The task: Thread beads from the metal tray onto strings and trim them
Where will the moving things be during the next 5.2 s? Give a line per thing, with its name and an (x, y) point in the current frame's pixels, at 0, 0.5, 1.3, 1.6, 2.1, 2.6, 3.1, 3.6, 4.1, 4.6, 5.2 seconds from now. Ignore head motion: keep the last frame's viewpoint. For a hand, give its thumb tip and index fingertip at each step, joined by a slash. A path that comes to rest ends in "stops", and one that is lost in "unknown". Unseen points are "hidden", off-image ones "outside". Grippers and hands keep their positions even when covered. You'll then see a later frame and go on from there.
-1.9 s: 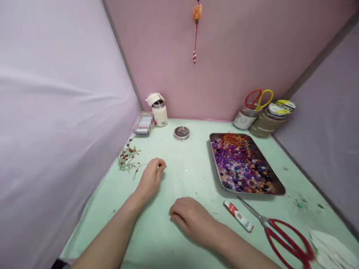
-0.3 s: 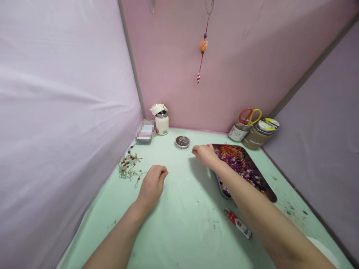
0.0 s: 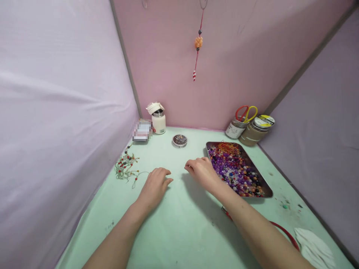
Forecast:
left hand: (171, 179)/(172, 176) (170, 178)/(171, 177) (168, 173)/(169, 168) (168, 171)/(172, 169) (162, 170)/(162, 167) (143, 161)/(142, 158) (144, 162)/(143, 159) (145, 163)/(144, 159) (146, 163)/(145, 159) (147, 165)/(144, 160) (186, 185)/(188, 185)
right hand: (187, 165)/(188, 170) (181, 190)/(181, 191) (178, 208)/(171, 198) (177, 209)/(171, 205) (179, 204)/(174, 202) (196, 186)/(191, 185) (208, 155)/(205, 153) (198, 140)/(197, 139) (200, 136)/(201, 136) (213, 153)/(209, 151) (200, 218)/(195, 217)

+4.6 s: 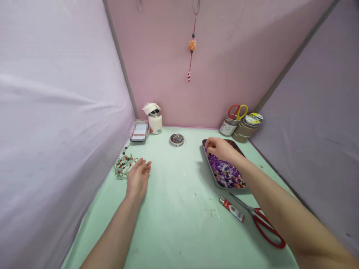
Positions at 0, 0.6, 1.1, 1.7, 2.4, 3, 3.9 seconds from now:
thin clear string: hidden (204, 222) hidden hidden hidden (189, 194) (193, 186)
left hand: (147, 164)/(143, 159) (186, 180)/(187, 180) (182, 175)/(182, 168) (175, 145)/(177, 141) (188, 171)/(194, 176) (180, 174)/(182, 175) (179, 173)/(182, 173)
right hand: (210, 150)/(206, 148) (200, 209)/(196, 209) (189, 215)/(185, 217) (192, 213)/(192, 217) (189, 216)/(191, 222) (191, 194)/(192, 197) (199, 179)/(199, 184)

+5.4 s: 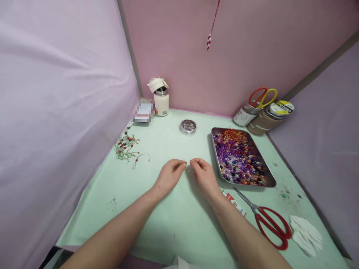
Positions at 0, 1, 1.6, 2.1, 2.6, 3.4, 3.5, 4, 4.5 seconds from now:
red-handled scissors: (262, 215) (262, 215) (262, 215) (262, 215) (262, 215) (262, 215) (262, 214) (259, 225) (196, 172)
thin clear string: (188, 164) (194, 184) (187, 167) (188, 166) (187, 164) hidden hidden hidden hidden
left hand: (186, 165)/(188, 166) (184, 152)/(184, 151) (183, 160)/(185, 159) (187, 165)/(189, 165) (187, 165)/(188, 165) (187, 161)/(184, 162) (187, 160)/(184, 162) (184, 158)/(181, 159) (177, 156)/(175, 157)
right hand: (190, 161)/(190, 165) (189, 171)/(189, 173) (189, 164)/(186, 168) (188, 153)/(187, 155) (188, 159)/(188, 162) (272, 216)/(268, 215) (276, 222)/(272, 219) (265, 234)/(261, 232) (194, 167)/(194, 179)

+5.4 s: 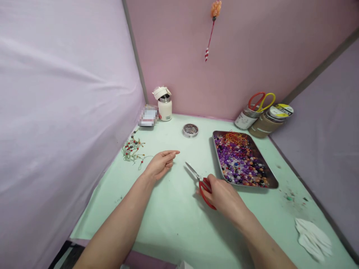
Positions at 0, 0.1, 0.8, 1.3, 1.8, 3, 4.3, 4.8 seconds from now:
red-handled scissors: (203, 185) (201, 190) (202, 190) (202, 190) (202, 168) stops
left hand: (177, 153)/(179, 153) (176, 152)/(178, 152) (191, 168)/(191, 171) (195, 171)/(193, 172) (194, 171)/(190, 173) (201, 169)/(199, 172) stops
right hand: (201, 187)/(209, 189) (204, 194)/(208, 193) (198, 174)/(196, 168) (200, 171)/(200, 175) (205, 176)/(203, 173) (230, 160)/(225, 162) (229, 157)/(226, 158) (224, 160)/(220, 161)

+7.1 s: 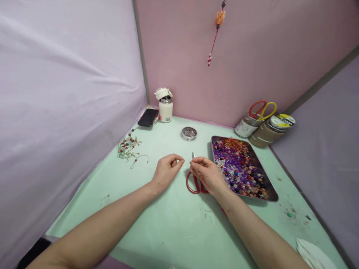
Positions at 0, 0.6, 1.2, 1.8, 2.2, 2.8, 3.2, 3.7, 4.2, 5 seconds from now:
left hand: (183, 161)/(183, 163) (186, 165)/(187, 167) (185, 159)/(189, 164) (189, 163)/(187, 166) (190, 162)/(186, 166) unknown
right hand: (192, 163)/(194, 161) (189, 165)/(189, 164) (196, 163)/(192, 165) (231, 158)/(227, 161) (228, 167)/(223, 170) (226, 168)/(223, 169) (224, 160)/(220, 159) (195, 164)/(195, 161) stops

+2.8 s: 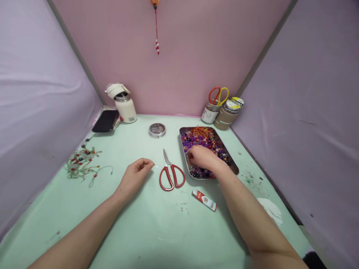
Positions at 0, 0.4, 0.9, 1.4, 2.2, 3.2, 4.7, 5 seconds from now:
right hand: (196, 158)/(193, 160) (189, 152)/(185, 152) (160, 164)/(161, 160) (159, 165)/(161, 162) (159, 165)/(161, 162) (158, 165)/(161, 163) (157, 167)/(157, 166) (158, 166)/(154, 167)

